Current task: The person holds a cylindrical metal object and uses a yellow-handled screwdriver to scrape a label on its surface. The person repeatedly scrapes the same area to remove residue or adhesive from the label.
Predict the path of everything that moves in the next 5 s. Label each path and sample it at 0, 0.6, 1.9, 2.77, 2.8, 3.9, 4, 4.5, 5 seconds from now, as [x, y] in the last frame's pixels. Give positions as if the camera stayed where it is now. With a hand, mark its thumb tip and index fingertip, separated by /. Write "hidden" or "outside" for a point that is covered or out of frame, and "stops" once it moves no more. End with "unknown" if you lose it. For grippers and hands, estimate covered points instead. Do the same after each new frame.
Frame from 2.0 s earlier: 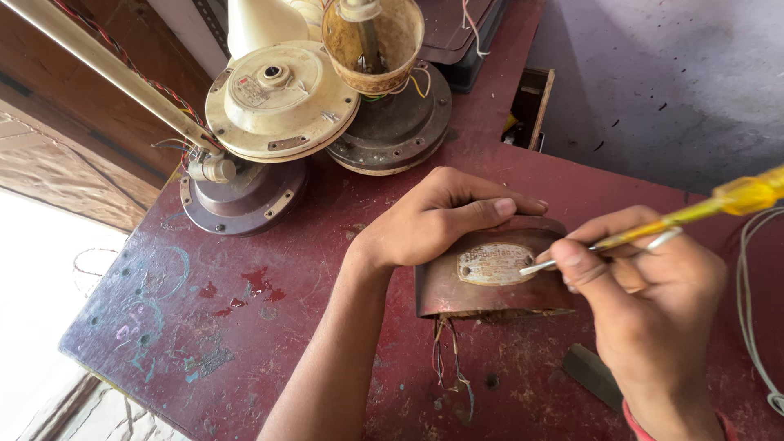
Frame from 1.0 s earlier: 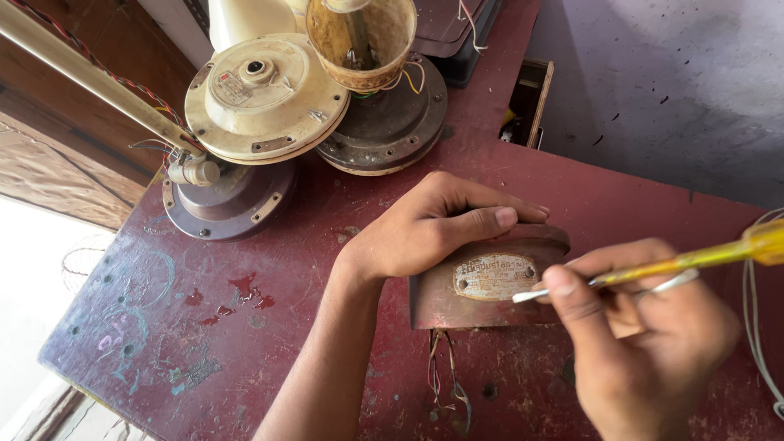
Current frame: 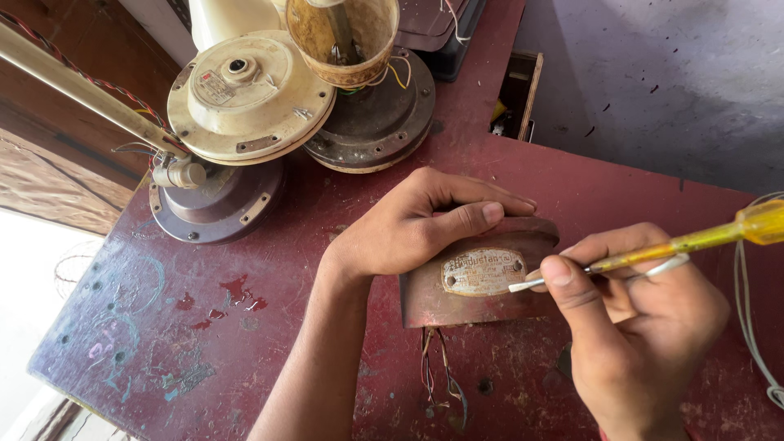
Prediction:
yellow-handled screwdriver: [662, 250] [672, 239] [667, 249] [660, 375] [662, 379] [620, 394] [622, 386] [633, 385] [640, 385]
left hand: [499, 216]/[527, 211] [499, 216]/[527, 210] [502, 215]/[531, 212] [508, 267]/[531, 215] [508, 269]/[532, 215] stops
right hand: [557, 255]/[575, 256] [576, 244]/[596, 249] [567, 250]/[583, 266] [550, 308]/[579, 303] [548, 310]/[578, 306] [525, 314]/[559, 314] [527, 306]/[564, 313] [540, 338]/[566, 314] [537, 351]/[554, 320]

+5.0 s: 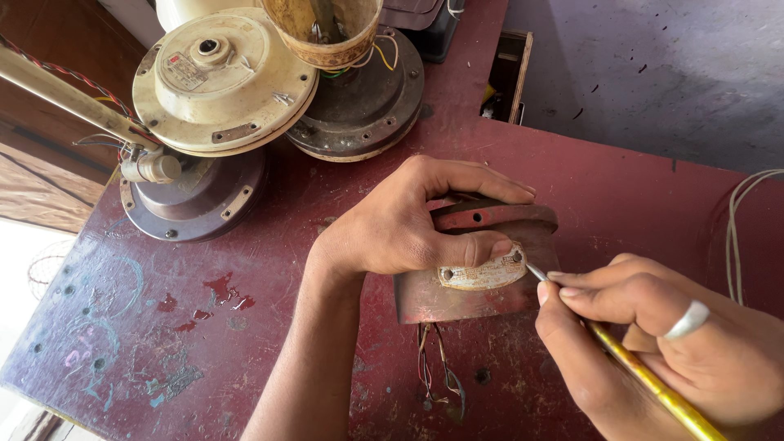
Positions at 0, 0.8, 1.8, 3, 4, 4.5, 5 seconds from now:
yellow-handled screwdriver: [641, 371] [636, 365] [652, 368] [645, 366] [654, 351] [652, 351] [666, 340]
left hand: [502, 263]/[524, 202] [499, 265]/[527, 207] [500, 262]/[527, 205] [501, 220]/[525, 203] [501, 224]/[527, 205] stops
right hand: [536, 340]/[553, 308] [530, 284]/[552, 291] [546, 318]/[565, 298] [550, 280]/[573, 283] [533, 281]/[551, 287] [547, 293]/[551, 274] [557, 284]/[565, 279]

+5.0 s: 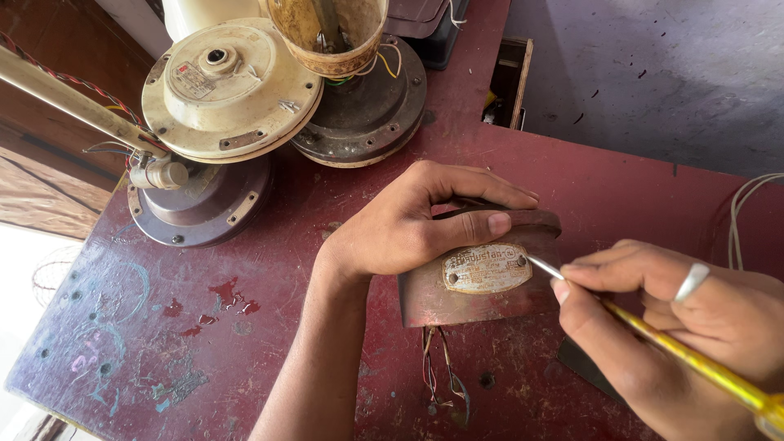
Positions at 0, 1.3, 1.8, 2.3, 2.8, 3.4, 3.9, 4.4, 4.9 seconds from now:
yellow-handled screwdriver: [669, 343] [673, 325] [675, 323] [669, 325] [671, 320] [671, 319] [668, 320] [668, 317] [673, 339]
right hand: [560, 287]/[568, 282] [559, 274]/[558, 271] [560, 273]/[563, 271] [563, 272]/[565, 262] [568, 273]/[569, 264] [564, 271]/[565, 271] [561, 272]/[563, 262] [570, 268]/[571, 259] [563, 288]/[572, 282]

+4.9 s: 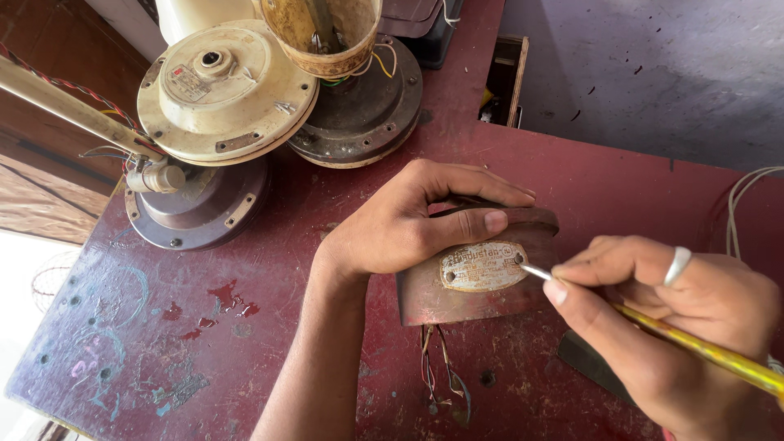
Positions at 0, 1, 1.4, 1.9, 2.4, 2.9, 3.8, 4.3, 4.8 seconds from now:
yellow-handled screwdriver: [674, 334] [677, 296] [668, 319] [662, 324] [698, 246] [681, 290] [667, 295] [680, 288] [680, 291]
left hand: [501, 225]/[528, 204] [504, 223]/[529, 204] [505, 223]/[530, 205] [507, 223]/[534, 203] [493, 222]/[519, 198] [496, 219]/[518, 204] [497, 196]/[512, 203] [498, 201]/[514, 202] [500, 201]/[513, 208]
right hand: [563, 286]/[571, 279] [562, 292]/[560, 289] [554, 297]/[551, 292] [548, 307]/[546, 304] [593, 260]/[593, 244] [595, 281]/[581, 264] [593, 274]/[587, 267] [589, 267]/[585, 272] [590, 268]/[588, 275]

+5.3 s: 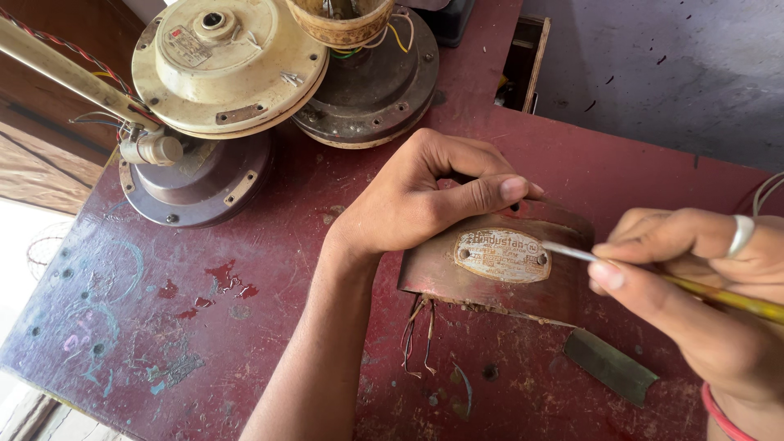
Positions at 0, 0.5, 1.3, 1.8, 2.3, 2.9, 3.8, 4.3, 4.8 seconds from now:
yellow-handled screwdriver: [691, 287] [690, 288] [686, 287] [689, 284] [703, 285] [700, 281] [705, 280] [695, 281] [699, 279]

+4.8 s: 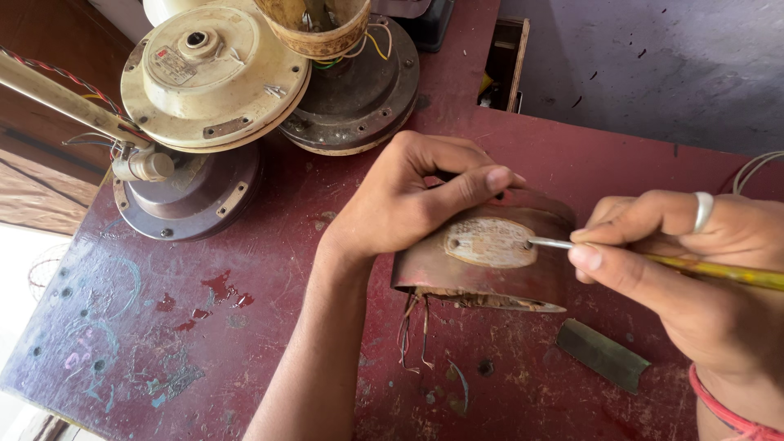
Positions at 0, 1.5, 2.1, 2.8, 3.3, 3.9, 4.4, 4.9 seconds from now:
rusty cylindrical motor housing with oval label: [483, 247] [508, 253] [491, 249] stops
yellow-handled screwdriver: [681, 265] [702, 288] [673, 295] [671, 280] [680, 287] [674, 290] [675, 278] [672, 272]
left hand: [506, 179]/[514, 192] [518, 187]/[543, 182] [501, 180]/[519, 181] [506, 173]/[525, 178] [501, 180]/[520, 184] stops
right hand: [591, 256]/[586, 262] [614, 263]/[613, 258] [586, 258]/[590, 260] [591, 249]/[589, 251] [580, 256]/[582, 255] [584, 259]/[583, 259] [585, 252]/[581, 250] [580, 246]/[584, 246]

